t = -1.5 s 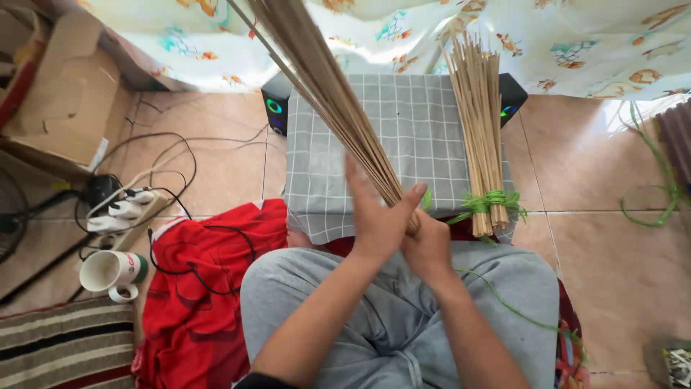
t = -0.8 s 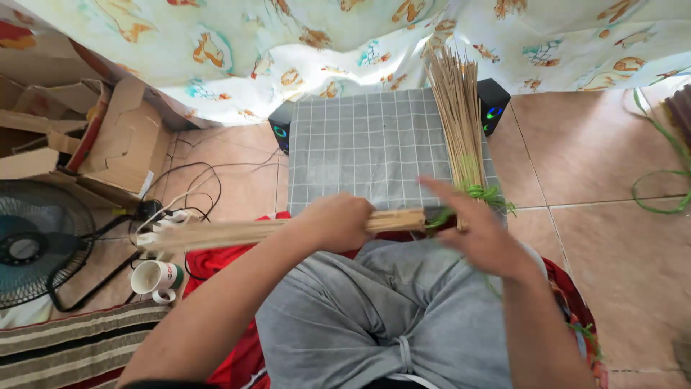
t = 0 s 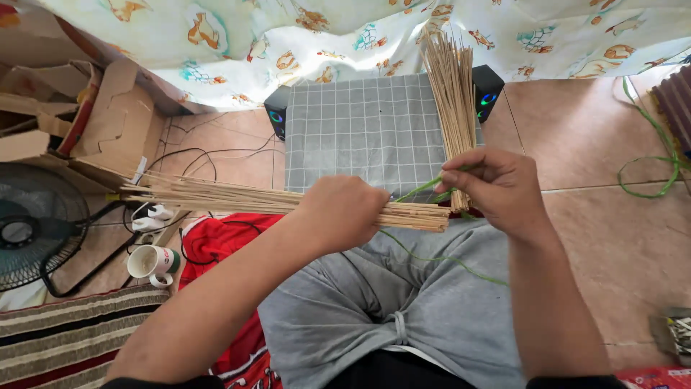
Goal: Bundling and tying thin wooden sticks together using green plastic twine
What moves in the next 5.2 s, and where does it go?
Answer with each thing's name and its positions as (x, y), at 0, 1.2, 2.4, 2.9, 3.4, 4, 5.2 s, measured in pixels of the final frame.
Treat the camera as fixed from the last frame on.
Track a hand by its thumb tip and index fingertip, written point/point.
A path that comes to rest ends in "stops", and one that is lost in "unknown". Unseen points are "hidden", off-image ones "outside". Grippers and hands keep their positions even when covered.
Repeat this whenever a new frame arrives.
bundle of thin wooden sticks: (292, 203) (273, 194) (207, 198) (240, 225) (290, 231) (256, 215) (262, 224)
green plastic twine: (410, 232) (396, 185) (407, 199) (402, 208) (431, 235) (418, 236) (423, 244)
left hand: (368, 218)/(366, 210) (372, 183)/(370, 177) (363, 191)/(360, 196) (362, 204)/(366, 210) (388, 224)/(386, 230) (379, 228)/(379, 230) (386, 233)/(386, 238)
right hand: (442, 180)/(444, 167) (421, 224)/(404, 212) (438, 211)/(423, 198) (397, 246)/(390, 242) (423, 213)/(418, 217) (443, 199)/(437, 204) (437, 218)/(433, 221)

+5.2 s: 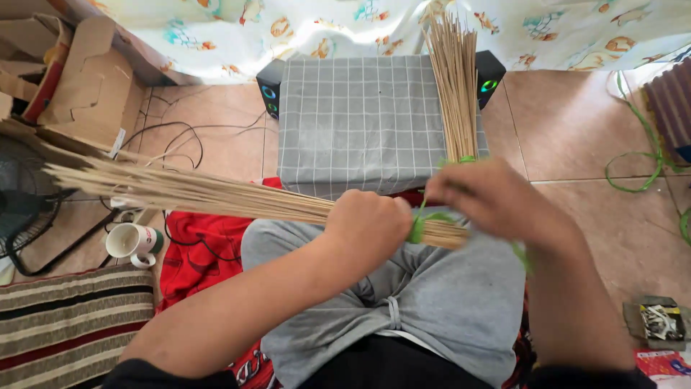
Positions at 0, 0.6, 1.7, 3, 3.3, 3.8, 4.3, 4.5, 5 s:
bundle of thin wooden sticks: (257, 202) (238, 203) (348, 231) (355, 212) (353, 210) (351, 201) (347, 204) stops
green plastic twine: (418, 226) (407, 231) (396, 153) (385, 136) (390, 137) (393, 151) (380, 141) stops
left hand: (383, 214)/(383, 218) (374, 218)/(378, 218) (409, 160)/(400, 151) (382, 124)/(385, 124) (388, 129)/(391, 124) (379, 121)/(386, 119) (367, 117)/(371, 118) (372, 127)/(376, 128) (357, 145)/(360, 144)
right hand: (435, 198)/(431, 202) (431, 193)/(430, 198) (435, 149)/(427, 167) (397, 141)/(405, 138) (386, 143)/(381, 136) (384, 142)/(379, 141) (375, 147)/(373, 144) (379, 146)/(380, 145) (375, 146)/(374, 145)

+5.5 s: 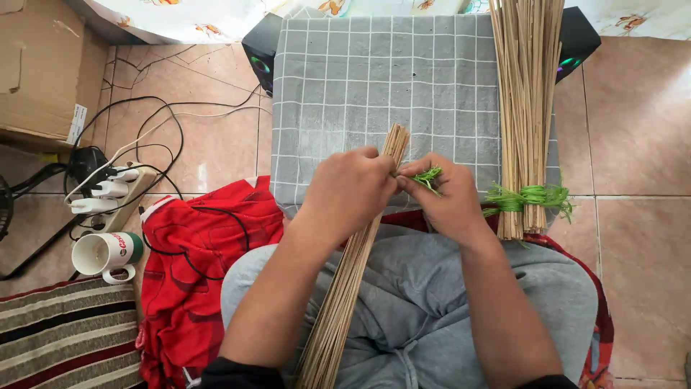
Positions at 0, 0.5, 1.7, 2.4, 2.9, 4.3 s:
bundle of thin wooden sticks: (352, 265) (353, 263) (355, 267) (357, 263) (357, 256) (511, 121)
green plastic twine: (419, 177) (411, 177) (406, 174) (404, 171) (397, 169) (502, 232)
left hand: (383, 175)/(380, 173) (386, 168)/(393, 170) (396, 174)/(396, 176) (394, 165)/(404, 170) (386, 144)/(383, 152) (357, 141)/(360, 138)
right hand: (395, 181)/(401, 177) (395, 181)/(399, 178) (416, 185)/(430, 137) (407, 170)/(408, 166) (424, 171)/(428, 194) (486, 230)/(503, 181)

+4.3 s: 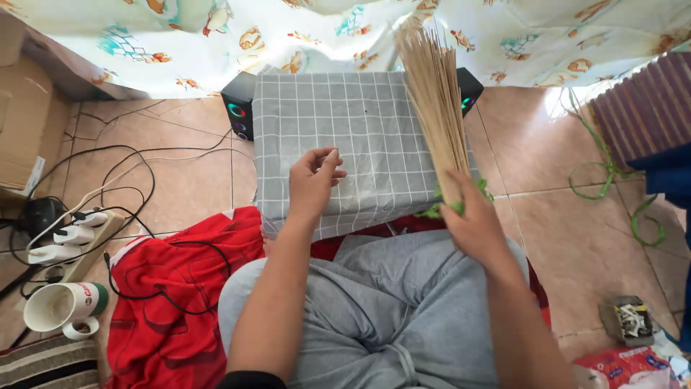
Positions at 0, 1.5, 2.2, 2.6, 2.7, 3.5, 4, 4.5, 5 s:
bundle of thin wooden sticks: (441, 124) (425, 122) stops
green plastic twine: (451, 207) (440, 175) stops
bundle of thin wooden sticks: (444, 123) (444, 123) (444, 123) (444, 123) (444, 123) (445, 117) (426, 94) (315, 105) (279, 106)
green plastic twine: (460, 180) (460, 180) (460, 180) (460, 180) (460, 180) (450, 187) (443, 192) (375, 202) (371, 188)
left hand: (334, 151)/(334, 151) (396, 205)/(386, 205) (399, 232)/(391, 216) (387, 197)/(408, 198) (402, 201)/(408, 193) (453, 253)/(436, 219) (403, 150)/(386, 149) (358, 126)/(354, 125) (345, 133)/(344, 122)
right hand: (441, 206)/(444, 170) (393, 222)/(395, 208) (396, 223)/(391, 204) (389, 233)/(397, 201) (419, 215)/(420, 196) (441, 184)/(460, 148) (429, 194)/(443, 155) (365, 216)/(375, 176) (376, 203)/(373, 180)

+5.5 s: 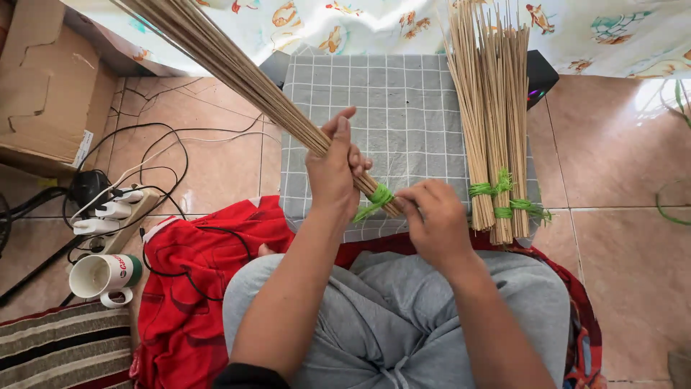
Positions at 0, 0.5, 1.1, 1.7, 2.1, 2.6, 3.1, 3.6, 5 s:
bundle of thin wooden sticks: (275, 103) (247, 106) (305, 117) (326, 119) (302, 114) (191, 127) (172, 125) (177, 118) (344, 119)
green plastic twine: (379, 198) (371, 186) (378, 202) (392, 209) (384, 201) (370, 172) (377, 160) (375, 152) (468, 115)
left hand: (339, 117)/(349, 110) (311, 114)/(321, 114) (342, 121)/(344, 130) (362, 121)/(372, 128) (341, 111)/(351, 106) (261, 111)/(269, 108) (237, 107)/(255, 111) (242, 106)/(265, 129) (369, 149)/(361, 144)
right hand: (396, 197)/(396, 198) (373, 212)/(377, 215) (397, 209)/(386, 196) (420, 178)/(414, 177) (415, 193)/(399, 162) (451, 174)/(439, 174) (521, 164)/(518, 155) (657, 156)/(670, 146) (355, 198)/(362, 180)

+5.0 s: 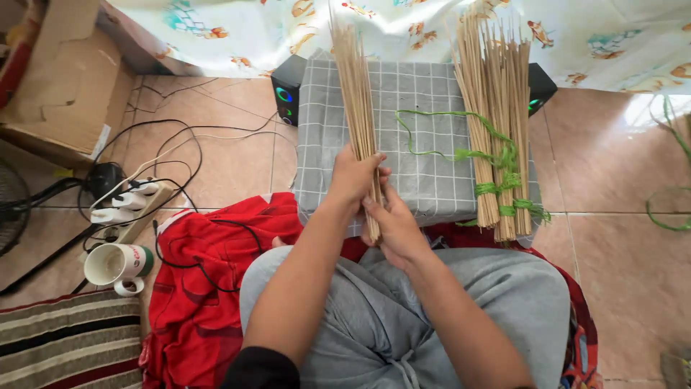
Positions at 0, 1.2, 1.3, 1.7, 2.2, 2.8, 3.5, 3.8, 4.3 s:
bundle of thin wooden sticks: (358, 124) (381, 122) (382, 122) (380, 123) (374, 113) stops
bundle of thin wooden sticks: (518, 135) (518, 135) (518, 135) (530, 137) (562, 152) (307, 108) (320, 109) (315, 112) (342, 120)
left hand: (380, 154)/(371, 149) (374, 156)/(360, 131) (377, 157)/(360, 132) (383, 158)/(366, 134) (426, 175)/(424, 163) (369, 131)/(362, 116) (371, 130)/(377, 117) (361, 125)/(365, 113) (380, 131)/(387, 125)
right hand: (366, 200)/(372, 184) (416, 199)/(421, 181) (480, 188)/(484, 189) (528, 211)/(551, 182) (561, 272)/(585, 231) (394, 232)/(416, 172) (410, 205)/(410, 209) (405, 213)/(408, 214) (410, 212)/(403, 213)

